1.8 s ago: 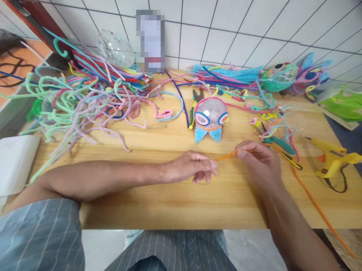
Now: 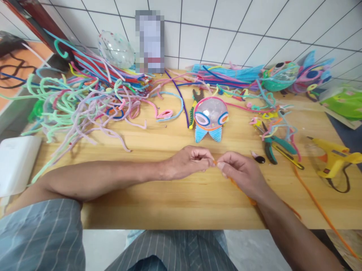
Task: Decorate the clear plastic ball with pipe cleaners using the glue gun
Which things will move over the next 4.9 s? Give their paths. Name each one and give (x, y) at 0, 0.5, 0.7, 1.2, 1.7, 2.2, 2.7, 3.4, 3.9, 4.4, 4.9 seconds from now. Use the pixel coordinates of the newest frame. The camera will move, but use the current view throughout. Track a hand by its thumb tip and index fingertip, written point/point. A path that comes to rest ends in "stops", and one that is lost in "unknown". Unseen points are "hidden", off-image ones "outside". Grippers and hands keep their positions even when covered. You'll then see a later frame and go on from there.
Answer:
orange pipe cleaner: (249, 198) (244, 184) (247, 184) (245, 188) (232, 167) (238, 163) (236, 151) (229, 153) (231, 147) (226, 153) (230, 146)
left hand: (213, 165)/(210, 169) (206, 172)/(205, 177) (214, 174)/(212, 177) (214, 164)/(201, 169) (212, 169)/(200, 173) (213, 168)/(198, 171) (209, 152)/(197, 157) (210, 154)/(204, 160) (208, 148)/(201, 155) (210, 157)/(205, 163) (209, 151)/(206, 157)
right hand: (216, 163)/(218, 168) (217, 167)/(222, 173) (218, 169)/(223, 174) (213, 166)/(217, 170) (228, 166)/(232, 173) (234, 160)/(244, 170) (232, 153)/(235, 156) (224, 155)/(221, 157) (231, 147)/(228, 146) (223, 155)/(218, 156) (232, 147)/(227, 150)

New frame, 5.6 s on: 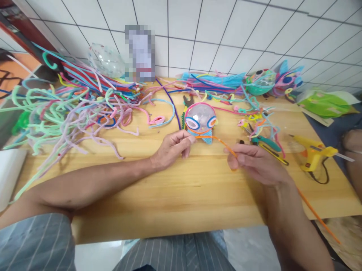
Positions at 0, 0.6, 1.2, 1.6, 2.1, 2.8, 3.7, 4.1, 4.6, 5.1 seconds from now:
orange pipe cleaner: (225, 145) (227, 152) (236, 140) (226, 155) (218, 165) (217, 162) (218, 159) (213, 185) (190, 213) (196, 215)
left hand: (197, 138)/(192, 146) (214, 177)/(202, 188) (204, 168)/(194, 178) (201, 162)/(206, 165) (208, 175)/(210, 174) (210, 171)/(205, 172) (206, 153)/(202, 161) (207, 163)/(203, 155) (206, 168)/(206, 163) (205, 165)/(206, 163)
right hand: (236, 157)/(228, 156) (224, 149)/(224, 150) (231, 145)/(232, 149) (236, 150)/(240, 165) (221, 165)/(217, 164) (218, 164)/(216, 164) (218, 165)/(216, 163) (202, 180)/(199, 174) (252, 135)/(250, 131) (263, 112)/(262, 109)

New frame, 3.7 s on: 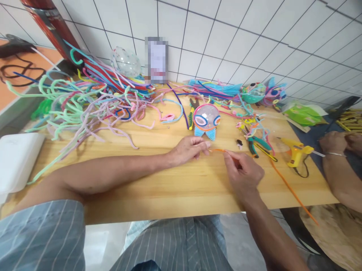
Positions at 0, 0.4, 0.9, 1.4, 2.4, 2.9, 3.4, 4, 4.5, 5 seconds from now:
orange pipe cleaner: (224, 151) (220, 172) (199, 197) (205, 197) (205, 197) (204, 201) (198, 201) (202, 210) (193, 209) (166, 204)
green-handled pliers: (253, 141) (253, 141) (253, 141) (253, 141) (253, 141) (253, 140) (280, 130) (234, 156) (229, 157) (234, 164)
left hand: (214, 145)/(208, 153) (215, 152)/(210, 148) (213, 158)/(212, 155) (213, 155)/(212, 155) (210, 159)/(213, 157) (209, 160)/(212, 159) (211, 162)/(210, 159) (226, 176)/(210, 178) (217, 169)/(203, 171) (216, 172)/(204, 174)
right hand: (224, 155)/(221, 155) (209, 170)/(206, 164) (248, 136)/(246, 133) (257, 116)/(256, 114) (261, 120)/(262, 125) (247, 144)/(253, 138) (269, 138)/(280, 128) (246, 166)/(225, 149) (236, 156)/(230, 152) (239, 160)/(240, 167)

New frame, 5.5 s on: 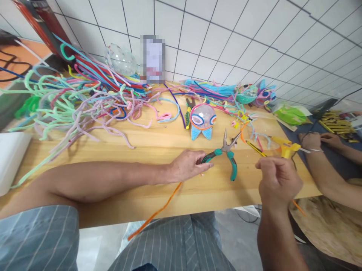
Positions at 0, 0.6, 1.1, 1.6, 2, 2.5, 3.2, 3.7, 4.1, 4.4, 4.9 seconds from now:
orange pipe cleaner: (166, 205) (167, 206) (165, 205) (160, 203) (157, 191) (156, 184) (160, 183) (162, 183) (162, 182) stops
right hand: (261, 158)/(258, 163) (225, 151)/(225, 157) (321, 163)/(327, 186) unknown

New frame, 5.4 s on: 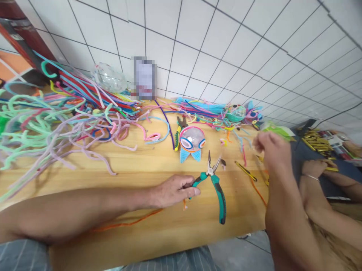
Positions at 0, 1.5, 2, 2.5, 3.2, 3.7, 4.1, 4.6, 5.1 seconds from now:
orange pipe cleaner: (141, 219) (174, 232) (177, 203) (178, 201) (177, 203) (198, 210) (203, 204) (192, 178) (209, 211)
green-handled pliers: (210, 175) (232, 153) hidden hidden (237, 152) (237, 157) (213, 165) (217, 160) (215, 160)
left hand: (201, 192)/(188, 193) (194, 171)/(195, 173) (196, 163)/(196, 168) (199, 166)/(198, 173) (192, 163)/(190, 168) (195, 170)/(191, 175) (196, 166)/(191, 174) (201, 167)/(195, 170) (199, 169)/(193, 172)
right hand: (257, 135)/(250, 142) (229, 172)/(215, 153) unknown

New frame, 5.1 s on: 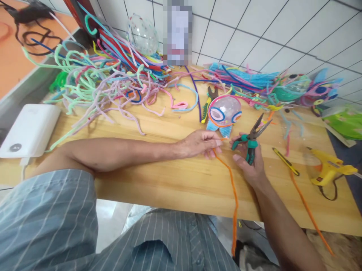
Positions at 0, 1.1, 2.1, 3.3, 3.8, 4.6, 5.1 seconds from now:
orange pipe cleaner: (234, 188) (232, 188) (236, 187) (231, 186) (234, 187) (227, 193) (219, 189)
green-handled pliers: (251, 139) (242, 149) (238, 148) (235, 149) (235, 151) (299, 129) (278, 133)
left hand: (228, 144)/(220, 148) (229, 147)/(230, 149) (225, 146)/(233, 146) (221, 148)/(231, 143) (222, 148)/(230, 146) (221, 155)/(222, 157) (219, 157)/(222, 159)
right hand: (232, 155)/(239, 136) (228, 163)/(230, 144) (225, 163)/(227, 145) (223, 162)/(227, 148) (225, 162)/(229, 156) (288, 137)/(282, 132) (284, 134)/(276, 136)

